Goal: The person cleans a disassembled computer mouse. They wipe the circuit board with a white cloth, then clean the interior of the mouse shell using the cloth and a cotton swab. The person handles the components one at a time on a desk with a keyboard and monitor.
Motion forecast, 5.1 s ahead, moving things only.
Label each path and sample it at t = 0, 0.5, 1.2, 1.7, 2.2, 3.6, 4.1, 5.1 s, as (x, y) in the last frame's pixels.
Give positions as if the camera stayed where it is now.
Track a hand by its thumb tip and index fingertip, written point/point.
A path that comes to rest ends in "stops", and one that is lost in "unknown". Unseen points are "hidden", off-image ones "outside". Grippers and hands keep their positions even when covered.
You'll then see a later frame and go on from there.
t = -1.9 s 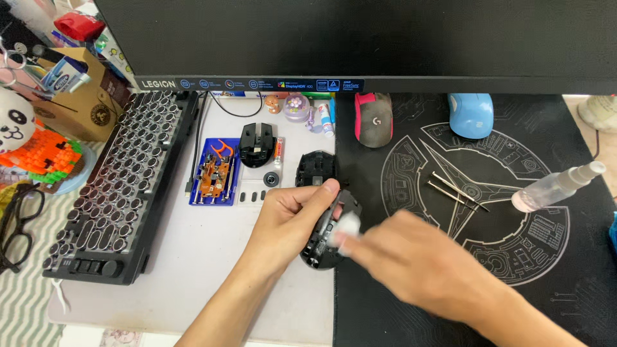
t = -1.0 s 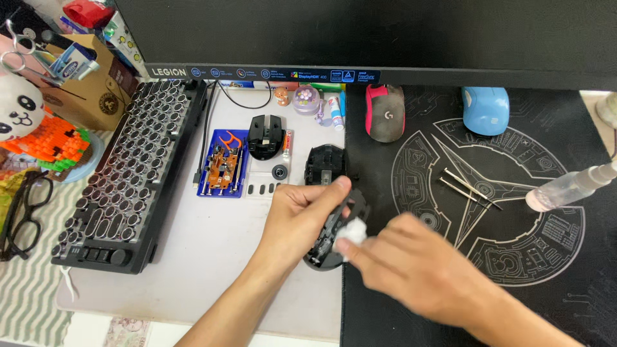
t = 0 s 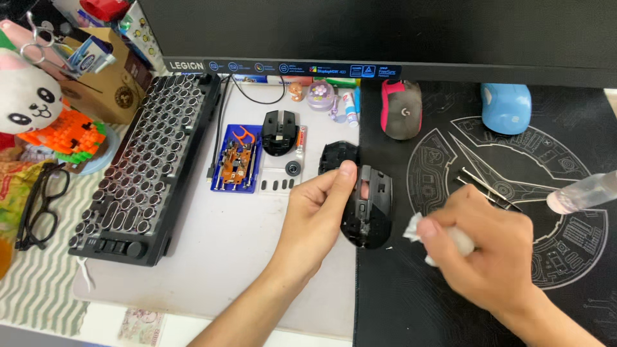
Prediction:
black inner mouse frame with red wire: (368, 206) (404, 186) (409, 187) (409, 188) (412, 191) (397, 208) (395, 226) (394, 225)
white cleaning cloth: (434, 235) (435, 214) (436, 217) (438, 215) (438, 212) (447, 244) (446, 254) (445, 253)
left hand: (350, 168)/(367, 200) (370, 191)/(362, 155) (383, 207)/(386, 179) (392, 224)/(376, 192) (399, 233)/(381, 192) (381, 197)/(395, 206) (383, 209)/(384, 212) (382, 209)/(378, 216)
right hand: (428, 227)/(424, 243) (400, 213)/(411, 221) (400, 217)/(408, 233) (406, 211)/(416, 197) (407, 209)/(413, 196) (427, 206)/(415, 193) (422, 215)/(417, 202) (423, 215)/(416, 211)

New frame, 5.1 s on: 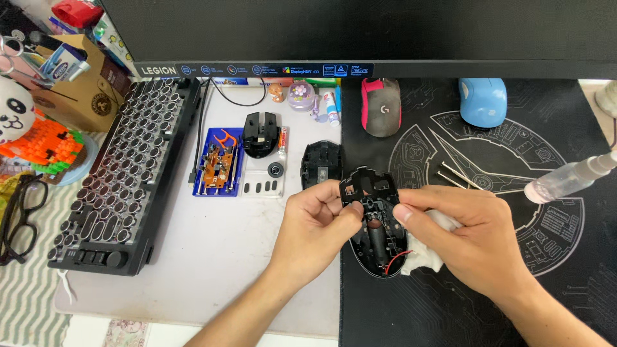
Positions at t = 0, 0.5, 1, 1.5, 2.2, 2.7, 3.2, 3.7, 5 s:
black inner mouse frame with red wire: (374, 221) (381, 200) (363, 192) (365, 206) (387, 203) (369, 202) (356, 199) (354, 199) (349, 197)
white cleaning cloth: (424, 246) (426, 231) (416, 239) (403, 197) (418, 203) (444, 178) (385, 216) (395, 225) (437, 159)
left hand: (362, 206)/(358, 213) (361, 194)/(367, 179) (351, 184)/(370, 168) (353, 184)/(392, 196) (384, 215)/(397, 196) (355, 184)/(394, 199) (339, 181)/(371, 185) (334, 181)/(364, 185) (346, 180)/(351, 166)
right hand: (401, 210)/(395, 206) (405, 197)/(404, 183) (400, 205)/(385, 181) (408, 215)/(405, 167) (406, 187)/(408, 183) (454, 166)/(448, 165) (388, 210)/(380, 198) (387, 218)/(382, 211) (435, 157)/(431, 141)

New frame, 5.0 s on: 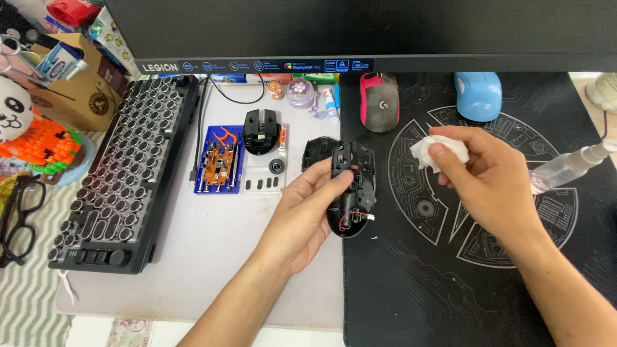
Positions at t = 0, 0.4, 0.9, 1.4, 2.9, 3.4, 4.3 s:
black inner mouse frame with red wire: (353, 189) (363, 187) (376, 209) (386, 228) (398, 203) stops
white cleaning cloth: (437, 152) (435, 154) (440, 152) (440, 151) (478, 154) (487, 146) (475, 139)
black mouse bottom shell: (320, 154) (320, 154) (320, 154) (320, 154) (320, 154) (320, 154) (296, 165)
left hand: (349, 174)/(353, 160) (350, 192)/(358, 152) (363, 202)/(374, 171) (377, 218)/(389, 198) (390, 267)/(393, 166) (408, 254)/(406, 157) (292, 162)/(293, 142)
right hand: (435, 150)/(430, 134) (432, 152)/(428, 137) (438, 148)/(433, 136) (435, 151)/(436, 129) (496, 124)/(473, 114) (501, 140)/(487, 107) (486, 152)/(474, 106)

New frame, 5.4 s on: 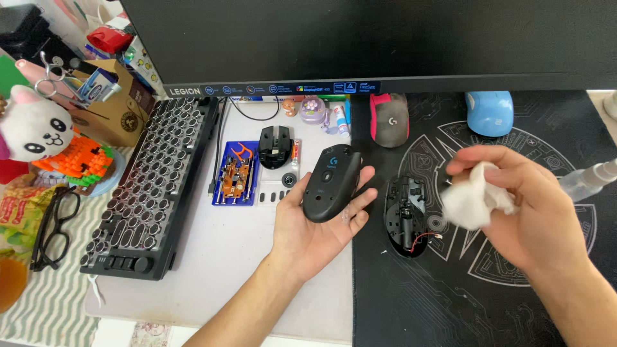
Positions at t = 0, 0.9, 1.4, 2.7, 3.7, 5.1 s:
white cleaning cloth: (474, 199) (495, 233) (507, 253) (330, 203) (361, 185) (296, 256)
black mouse bottom shell: (332, 183) (333, 189) (331, 194) (351, 207) (347, 209) (336, 204)
small clear plastic sensor lens: (348, 214) (440, 186) (444, 199) stops
left hand: (313, 172)/(357, 163) (308, 179)/(351, 165) (306, 179)/(357, 164) (334, 183)/(371, 190) (333, 179)/(371, 183) (353, 213)/(364, 162)
right hand: (487, 176)/(462, 159) (448, 196)/(445, 189) (456, 204)/(462, 212) (337, 246)/(324, 227) (364, 192)/(350, 188) (327, 264)/(314, 239)

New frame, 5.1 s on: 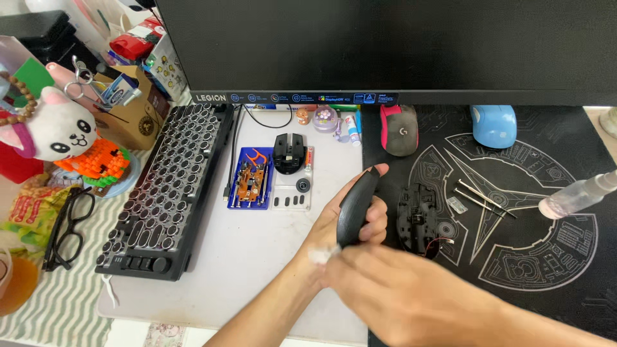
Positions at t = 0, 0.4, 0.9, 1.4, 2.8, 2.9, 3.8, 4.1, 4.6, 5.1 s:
white cleaning cloth: (324, 254) (366, 167) (366, 201) (417, 193) (337, 243) (371, 176) (442, 220) (437, 218) (450, 211) (474, 211)
black mouse bottom shell: (357, 207) (351, 217) (344, 200) (359, 184) (364, 201) (354, 225) (374, 208) (375, 211) (390, 205) (396, 210)
left hand: (376, 215)/(385, 167) (369, 199)/(371, 192) (345, 181)/(359, 181) (351, 183)/(340, 195) (374, 219)/(395, 184) (371, 202)/(398, 189) (365, 197)/(346, 181) (383, 217)/(365, 167) (400, 228)/(382, 168) (404, 243)/(385, 166)
right hand: (354, 262)/(339, 239) (384, 203)/(355, 190) (390, 227)/(364, 222) (388, 197)/(390, 161) (377, 286)/(353, 263) (390, 252)/(356, 226) (396, 208)/(400, 193) (395, 207)/(380, 183) (417, 195)/(407, 179) (434, 197)/(420, 183)

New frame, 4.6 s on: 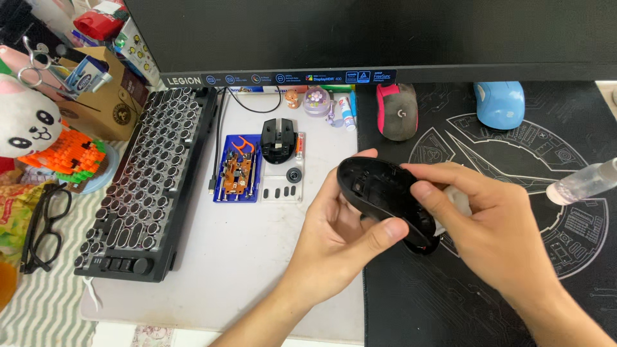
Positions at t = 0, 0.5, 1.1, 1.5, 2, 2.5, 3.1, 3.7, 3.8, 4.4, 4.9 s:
white cleaning cloth: (453, 204) (481, 206) (474, 208) (463, 204) (466, 216) (455, 261) (558, 212) (524, 248) (524, 248) (524, 248) hidden
black mouse bottom shell: (386, 200) (392, 206) (376, 191) (372, 201) (375, 210) (364, 210) (319, 162) (329, 163) (335, 166) (352, 180) (353, 193)
thin silver screwdriver: (485, 179) (485, 179) (485, 179) (485, 179) (485, 179) (485, 179) (485, 179) (489, 181) (486, 181) (495, 146) (427, 169)
left hand: (396, 227)/(376, 157) (401, 245)/(380, 155) (392, 239)/(349, 149) (368, 250)/(342, 159) (359, 267)/(344, 163) (313, 236)/(363, 157) (283, 170)/(321, 128) (335, 194)/(313, 132) (343, 201)/(317, 134) (364, 225)/(335, 145) (365, 237)/(342, 157)
right hand: (415, 187)/(405, 169) (435, 190)/(420, 175) (419, 181)/(410, 170) (435, 182)/(420, 177) (454, 194)/(436, 183) (423, 265)/(418, 198) (530, 197)/(524, 143) (508, 197)/(494, 188) (498, 188)/(487, 178) (485, 181)/(479, 131) (426, 173)/(419, 169)

